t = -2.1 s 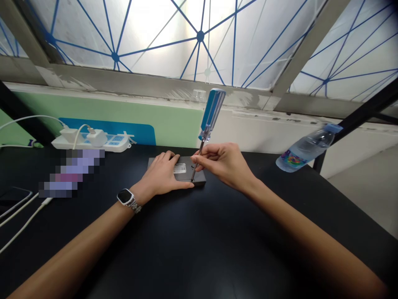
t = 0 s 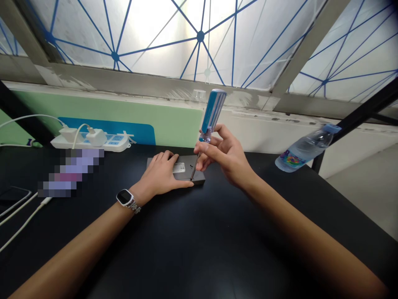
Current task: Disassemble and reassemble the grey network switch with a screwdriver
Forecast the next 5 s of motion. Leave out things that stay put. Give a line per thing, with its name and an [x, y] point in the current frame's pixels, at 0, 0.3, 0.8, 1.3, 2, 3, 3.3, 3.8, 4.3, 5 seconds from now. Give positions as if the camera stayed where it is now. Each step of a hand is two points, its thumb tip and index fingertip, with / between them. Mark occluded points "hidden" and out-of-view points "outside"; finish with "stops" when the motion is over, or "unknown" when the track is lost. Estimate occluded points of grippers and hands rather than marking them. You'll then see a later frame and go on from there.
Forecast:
blue-handled screwdriver: [205, 134] [206, 133] [206, 134] [205, 133] [198, 132] [236, 130] [233, 136] [229, 158] [232, 166] [234, 165]
grey network switch: [175, 170] [175, 171] [175, 170] [175, 170] [174, 171] [175, 169] [175, 170] [174, 170] [177, 171] [183, 189]
left hand: [194, 184]/[180, 157] [194, 184]/[180, 157] [194, 183]/[179, 157] [193, 183]/[179, 156] [194, 173]/[195, 176] [179, 183]/[193, 182] [179, 185]/[193, 183] [179, 187]/[193, 183] [177, 185]/[172, 158] [190, 186]/[183, 166]
right hand: [199, 145]/[205, 136] [199, 144]/[207, 138] [203, 142]/[208, 138] [205, 137]/[199, 134] [190, 154]/[193, 153] [208, 143]/[209, 147] [209, 143]/[208, 151] [220, 152]/[219, 163] [221, 162]/[221, 176] [223, 162]/[221, 175]

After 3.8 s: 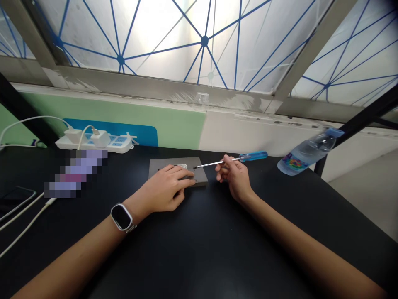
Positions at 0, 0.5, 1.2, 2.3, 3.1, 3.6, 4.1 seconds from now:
blue-handled screwdriver: [233, 160] [235, 169] [238, 168] [244, 159] [214, 125] [209, 126] [204, 124]
grey network switch: [178, 172] [180, 173] [186, 191] [182, 186] stops
left hand: [182, 189]/[197, 185] [180, 186]/[175, 160] [193, 189]/[186, 168] [188, 182]/[187, 171] stops
right hand: [223, 155]/[222, 165] [224, 165]/[224, 178] [226, 164]/[224, 178] [230, 159]/[231, 159] [202, 133]/[202, 135] [197, 137]/[197, 135] [197, 141]/[199, 145]

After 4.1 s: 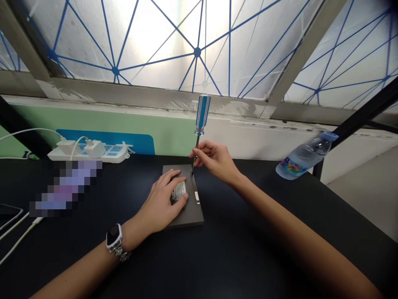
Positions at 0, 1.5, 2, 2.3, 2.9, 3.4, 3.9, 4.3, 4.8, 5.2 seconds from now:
blue-handled screwdriver: [199, 133] [203, 134] [211, 135] [211, 136] [205, 134] stops
left hand: [185, 193]/[187, 181] [185, 194]/[187, 181] [185, 194]/[187, 181] [183, 189]/[185, 181] [202, 165]/[205, 166] [201, 164]/[198, 168] [199, 165]/[200, 173] [200, 167]/[202, 171] [200, 165]/[201, 167] [198, 166]/[201, 171]
right hand: [193, 150]/[195, 154] [194, 153]/[188, 156] [193, 148]/[195, 151] [194, 144]/[186, 144] [194, 147]/[190, 146] [193, 152]/[195, 155] [196, 148]/[193, 154] [193, 152]/[202, 157] [196, 149]/[195, 157] [196, 149]/[193, 153]

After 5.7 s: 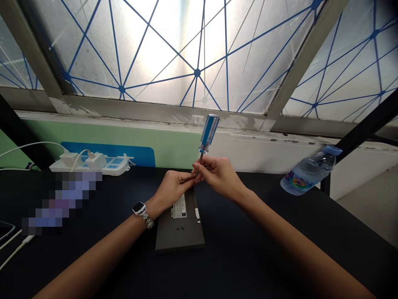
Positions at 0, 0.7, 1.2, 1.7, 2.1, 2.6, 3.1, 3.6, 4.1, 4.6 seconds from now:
right hand: [193, 166]/[194, 174] [197, 156]/[205, 157] [194, 148]/[212, 160] [197, 149]/[205, 154] [199, 150]/[202, 156] [196, 147]/[208, 157] [192, 159]/[200, 158] [195, 160]/[194, 162] [192, 165]/[198, 172] [197, 164]/[191, 165]

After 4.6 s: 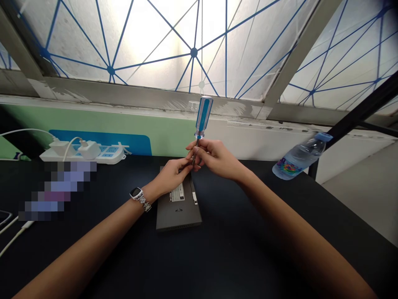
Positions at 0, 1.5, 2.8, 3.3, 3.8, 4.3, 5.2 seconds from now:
blue-handled screwdriver: [199, 134] [200, 133] [224, 176] [225, 177] [226, 178] [228, 179] [230, 177]
left hand: [195, 166]/[198, 169] [195, 167]/[197, 167] [181, 198]/[183, 191] [180, 198]/[184, 198] [186, 180]/[188, 179] [189, 174]/[189, 176] [190, 174]/[188, 177]
right hand: [193, 150]/[188, 152] [192, 150]/[191, 154] [213, 178]/[224, 176] [214, 180]/[223, 177] stops

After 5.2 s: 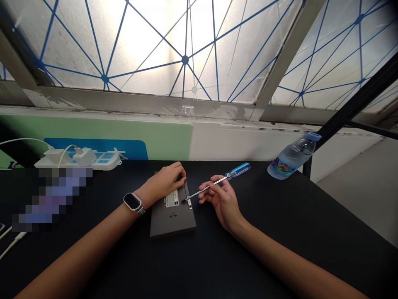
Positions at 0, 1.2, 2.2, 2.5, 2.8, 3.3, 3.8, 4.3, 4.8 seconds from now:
blue-handled screwdriver: [220, 180] [214, 181] [218, 193] [217, 191] [206, 169] stops
grey network switch: [172, 202] [172, 200] [172, 200] [172, 200] [177, 201] [183, 188] [182, 205] [182, 208] [173, 203]
grey metal switch cover: hidden hidden hidden hidden hidden hidden [184, 199] [184, 206] [198, 195]
left hand: [185, 177]/[183, 180] [139, 190]/[138, 188] [162, 236]/[161, 179] [161, 201]/[153, 177] [169, 211]/[159, 178] [168, 212]/[156, 166] [151, 182]/[171, 185] [168, 196]/[170, 187] [162, 191]/[167, 187]
right hand: [208, 183]/[215, 180] [207, 183]/[214, 180] [216, 189]/[219, 191] [211, 187]/[214, 185] [188, 202]/[189, 195] [195, 193]/[197, 169] [207, 202]/[204, 194] [200, 191]/[200, 192] [206, 181]/[211, 195]

